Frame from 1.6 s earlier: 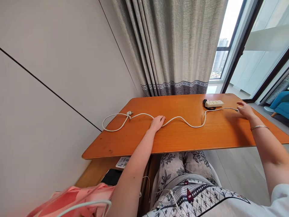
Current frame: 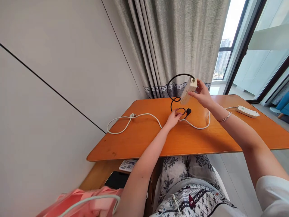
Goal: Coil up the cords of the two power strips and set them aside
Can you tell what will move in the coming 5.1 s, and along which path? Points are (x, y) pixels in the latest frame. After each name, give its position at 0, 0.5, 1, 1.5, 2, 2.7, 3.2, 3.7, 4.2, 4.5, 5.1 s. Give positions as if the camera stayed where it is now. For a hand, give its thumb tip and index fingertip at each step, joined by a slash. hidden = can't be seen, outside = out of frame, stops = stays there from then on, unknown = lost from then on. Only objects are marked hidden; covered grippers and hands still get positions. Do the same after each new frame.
white power strip with blue sockets and white cord: (247, 112) (247, 112) (247, 112) (247, 112) (247, 112) (247, 112) (248, 109) (247, 110) (246, 111) (237, 113) (221, 118)
cream power strip with black cord: (188, 90) (234, 89) (261, 107) (245, 116) (256, 116) (255, 116) (255, 116) (255, 116) (259, 119) (233, 126) (229, 127)
left hand: (181, 113)/(179, 109) (161, 104)/(155, 94) (147, 92)/(143, 83) (150, 109)/(152, 109) (151, 128)/(149, 126) (182, 134)/(185, 120) (179, 131)/(182, 122) (180, 119)/(177, 123) (179, 106)/(175, 107) (178, 110)/(175, 111) (197, 124)/(196, 115)
right hand: (187, 92)/(189, 80) (229, 95)/(240, 80) (256, 111)/(261, 102) (245, 120)/(241, 114) (244, 111)/(242, 113) (193, 137)/(190, 122) (192, 130)/(189, 126) (190, 126)/(185, 116) (183, 84)/(188, 87) (173, 47)/(181, 56) (154, 64)/(147, 48)

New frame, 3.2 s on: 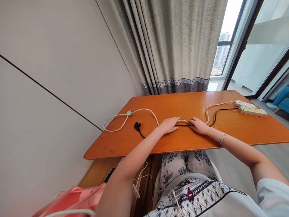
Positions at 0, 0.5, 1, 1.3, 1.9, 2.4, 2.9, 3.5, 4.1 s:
white power strip with blue sockets and white cord: (246, 105) (245, 105) (244, 106) (235, 109) (219, 113) (225, 114) (225, 113) (209, 116) (195, 117)
cream power strip with black cord: (253, 112) (253, 112) (257, 114) (230, 122) (227, 123) (230, 122) (230, 124) (224, 131) (192, 130)
left hand: (178, 127)/(180, 119) (178, 115)/(175, 120) (176, 102)/(173, 104) (175, 106)/(173, 107) (195, 120)/(194, 112) (165, 108)/(167, 110) (144, 110)/(147, 109) (192, 127)/(189, 113) (187, 117)/(187, 117)
right hand: (190, 126)/(187, 122) (188, 122)/(183, 113) (180, 79)/(185, 82) (169, 38)/(177, 48) (148, 57)/(138, 38) (191, 56)/(188, 50) (204, 79)/(208, 79) (173, 38)/(174, 34) (200, 24)/(200, 18)

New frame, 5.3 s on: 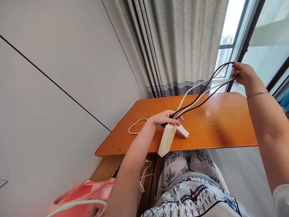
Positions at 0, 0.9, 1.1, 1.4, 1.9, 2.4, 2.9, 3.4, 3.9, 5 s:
white power strip with blue sockets and white cord: (182, 130) (181, 114) (179, 116) (179, 117) hidden hidden hidden hidden hidden hidden
cream power strip with black cord: (167, 140) (177, 119) (180, 122) (178, 125) (181, 124) (188, 135) (191, 136) (191, 139) (190, 140) (189, 135)
left hand: (179, 123)/(182, 121) (159, 98)/(161, 101) (162, 99)/(165, 102) (160, 101)/(162, 103) (164, 103)/(166, 105) (185, 105)/(187, 115) (167, 105)/(186, 112) (191, 118)/(189, 118) (190, 120)/(188, 119) (192, 113)/(193, 111)
right hand: (233, 62)/(235, 65) (215, 115)/(215, 115) (217, 117)/(213, 116) (223, 117)/(218, 118) (216, 124)/(210, 125) (192, 123)/(189, 124) (186, 97)/(189, 101) (184, 102)/(188, 93) (193, 115)/(185, 106) (192, 105)/(197, 99)

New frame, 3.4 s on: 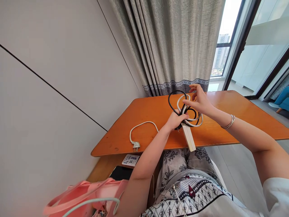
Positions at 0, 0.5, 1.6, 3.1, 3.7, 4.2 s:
cream power strip with black cord: (188, 137) (188, 138) (187, 133) (186, 136) (180, 133) (184, 131)
left hand: (189, 117)/(187, 116) (187, 118)/(185, 117) (190, 112)/(190, 109) (192, 115)/(185, 116) (184, 102)/(183, 105) (187, 127)/(183, 100)
right hand: (182, 101)/(186, 91) (190, 113)/(183, 105) (189, 103)/(194, 97) (186, 103)/(185, 107) (183, 111)/(180, 106) (186, 99)/(186, 106)

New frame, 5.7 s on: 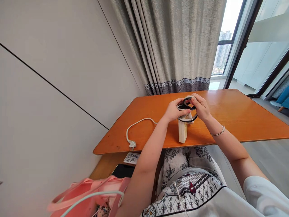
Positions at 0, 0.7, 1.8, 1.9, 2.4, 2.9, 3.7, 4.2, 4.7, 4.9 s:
white power strip with blue sockets and white cord: (190, 119) (192, 119) (195, 124) (195, 127) (193, 118) (202, 113) (203, 117) (194, 125) (192, 119) (193, 120)
cream power strip with black cord: (183, 128) (184, 128) (183, 134) (182, 135) (184, 125) (192, 113) (192, 128) (185, 137) (183, 127) (182, 126)
left hand: (192, 111)/(189, 103) (193, 106)/(189, 101) (194, 107)/(192, 105) (196, 110)/(194, 106) (180, 108)/(186, 103) (161, 120)/(162, 120) (166, 91)/(164, 90) (172, 102)/(180, 95) (176, 118)/(186, 107) (176, 117)/(190, 108)
right hand: (192, 97)/(192, 106) (193, 92)/(192, 102) (188, 93)/(187, 102) (189, 92)/(188, 100) (203, 78)/(200, 88) (228, 77)/(220, 84) (199, 86)/(195, 96) (186, 83)/(186, 93) (200, 72)/(193, 81) (201, 73)/(194, 80)

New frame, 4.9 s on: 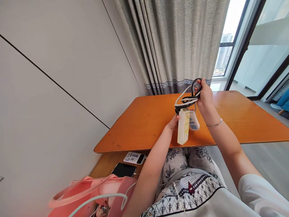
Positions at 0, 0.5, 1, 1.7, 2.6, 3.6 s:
white power strip with blue sockets and white cord: (194, 121) (191, 125) (192, 123) (177, 120) (139, 119) hidden
cream power strip with black cord: (183, 127) (180, 123) (184, 119) (171, 115) (132, 115) (127, 119)
left hand: (177, 117)/(191, 109) (175, 115)/(187, 117) (183, 120)/(187, 119) (173, 114)/(173, 113) (133, 110)/(130, 112) (142, 115)/(137, 105)
right hand: (203, 74)/(196, 81) (204, 86)/(201, 88) (206, 91)/(203, 94) (191, 104)/(193, 105) (185, 113)/(186, 113) (185, 114)/(185, 115)

